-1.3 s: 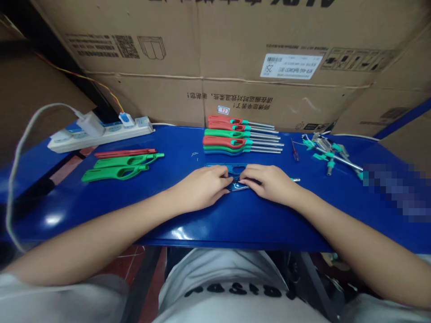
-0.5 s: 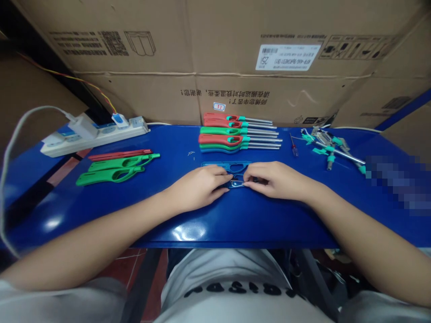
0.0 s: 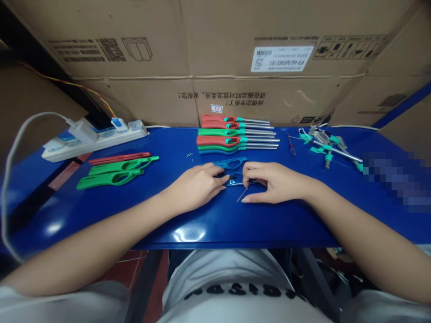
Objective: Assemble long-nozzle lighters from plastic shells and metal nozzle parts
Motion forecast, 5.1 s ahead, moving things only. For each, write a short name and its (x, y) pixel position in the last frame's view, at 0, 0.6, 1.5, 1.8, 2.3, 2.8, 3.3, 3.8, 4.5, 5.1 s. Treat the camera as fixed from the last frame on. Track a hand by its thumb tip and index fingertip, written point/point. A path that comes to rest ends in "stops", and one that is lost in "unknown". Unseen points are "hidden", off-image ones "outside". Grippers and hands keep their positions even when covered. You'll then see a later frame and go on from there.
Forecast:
teal plastic trigger: hidden hidden hidden hidden hidden (271, 158) (255, 165) (248, 164) (239, 181) (235, 183)
left hand: (225, 187)/(229, 179) (226, 189)/(234, 185) (224, 190)/(235, 186) (224, 190)/(235, 187) (224, 191)/(236, 188) (222, 190)/(234, 192) (221, 190)/(234, 192) (222, 190)/(233, 191) (230, 195)/(232, 184) (228, 192)/(231, 183)
right hand: (245, 200)/(247, 190) (247, 187)/(247, 186) (250, 189)/(245, 189) (269, 152)/(266, 151) (315, 155)/(315, 153) (265, 153)/(273, 153) (264, 164)/(268, 167) (253, 167)/(257, 168) (247, 181)/(247, 184) (241, 183)/(244, 186)

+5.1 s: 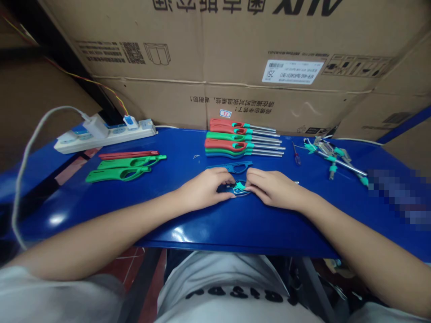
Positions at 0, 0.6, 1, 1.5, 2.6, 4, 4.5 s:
left hand: (233, 195)/(236, 186) (235, 197)/(236, 187) (234, 198)/(238, 182) (235, 197)/(237, 185) (231, 200)/(229, 193) (233, 199)/(239, 187) (241, 191)/(241, 189)

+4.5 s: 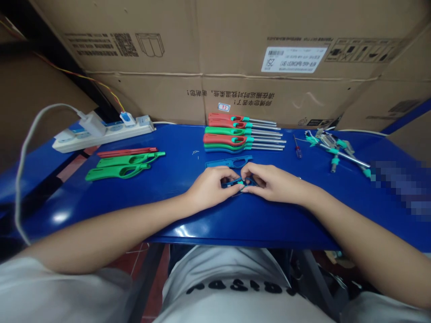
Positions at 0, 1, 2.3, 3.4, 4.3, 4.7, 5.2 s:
blue lighter shell with metal nozzle: (240, 186) (241, 186) (241, 188) (247, 186) (246, 182) stops
left hand: (241, 186)/(242, 184) (241, 181)/(239, 181) (241, 183)/(239, 185) (240, 188)/(242, 185) (238, 182)/(239, 178) (239, 178)/(236, 177) (238, 180)/(238, 175)
right hand: (245, 190)/(244, 182) (250, 187)/(248, 187) (249, 184)/(252, 188) (250, 192)/(248, 187) (261, 187)/(261, 185) (258, 181)/(256, 183) (259, 184)/(256, 184)

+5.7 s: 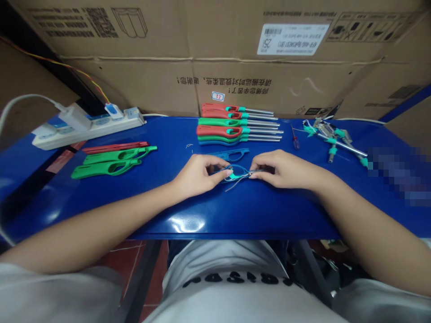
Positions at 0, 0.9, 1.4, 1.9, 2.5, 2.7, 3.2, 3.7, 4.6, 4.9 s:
blue lighter shell with metal nozzle: (241, 172) (242, 169) (243, 168) (253, 172) (253, 169) (253, 171) (254, 171) (253, 172) (248, 173) (248, 173)
teal plastic trigger: (233, 177) (234, 169) (235, 169) (245, 171) (244, 168) stops
small clear gas tank: hidden hidden hidden hidden hidden hidden hidden (320, 132) (235, 164) (237, 165)
left hand: (233, 172)/(231, 170) (231, 168)/(230, 172) (230, 166)/(228, 171) (229, 181)/(236, 169) (225, 177)/(235, 171) (225, 178)/(235, 172) (224, 178)/(236, 171) (225, 178)/(236, 172) (239, 174)/(239, 172) (239, 172)/(242, 169)
right hand: (252, 176)/(253, 178) (251, 169)/(255, 174) (248, 172)/(255, 172) (262, 174)/(265, 174) (339, 130)/(335, 128) (332, 136)/(326, 130) (319, 130)/(319, 131) (314, 136)/(318, 135) (243, 161)/(237, 157) (244, 162)/(235, 162)

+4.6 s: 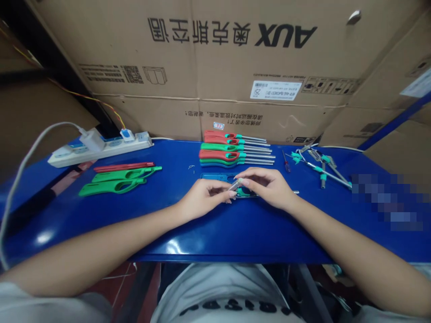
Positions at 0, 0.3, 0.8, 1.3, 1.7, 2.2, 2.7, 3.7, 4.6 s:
left hand: (237, 194)/(238, 193) (238, 194)/(240, 191) (236, 193)/(238, 187) (239, 198)/(239, 193) (238, 196)/(238, 191) (236, 186)/(229, 188) (234, 189)/(232, 186) (233, 192)/(234, 190) (235, 195)/(235, 191)
right hand: (241, 183)/(235, 180) (241, 184)/(234, 184) (242, 186)/(235, 175) (242, 195)/(237, 189) (244, 192)/(237, 182) (238, 198)/(236, 198) (239, 188)/(241, 188) (240, 188)/(238, 189) (237, 188)/(242, 194)

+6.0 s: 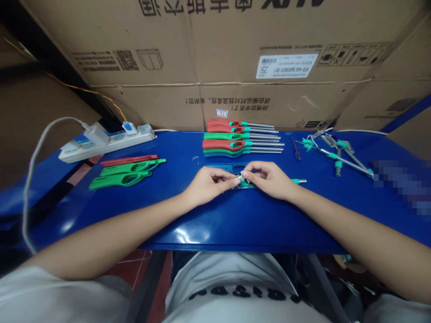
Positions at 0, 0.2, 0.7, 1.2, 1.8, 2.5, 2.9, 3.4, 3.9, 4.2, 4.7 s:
small clear gas tank: (236, 179) (235, 178) (235, 180) (226, 180) (227, 184) (230, 186) stops
left hand: (242, 182)/(240, 182) (241, 181)/(238, 180) (241, 182)/(238, 182) (233, 183)/(232, 178) (231, 187)/(232, 187) stops
right hand: (239, 175)/(244, 180) (239, 173)/(245, 179) (238, 176)/(245, 180) (245, 162)/(248, 169) (244, 165)/(248, 169) (239, 181)/(239, 176) (239, 182)/(239, 176) (243, 175)/(240, 175) (249, 189)/(249, 185) (252, 187)/(249, 186) (256, 189)/(254, 186)

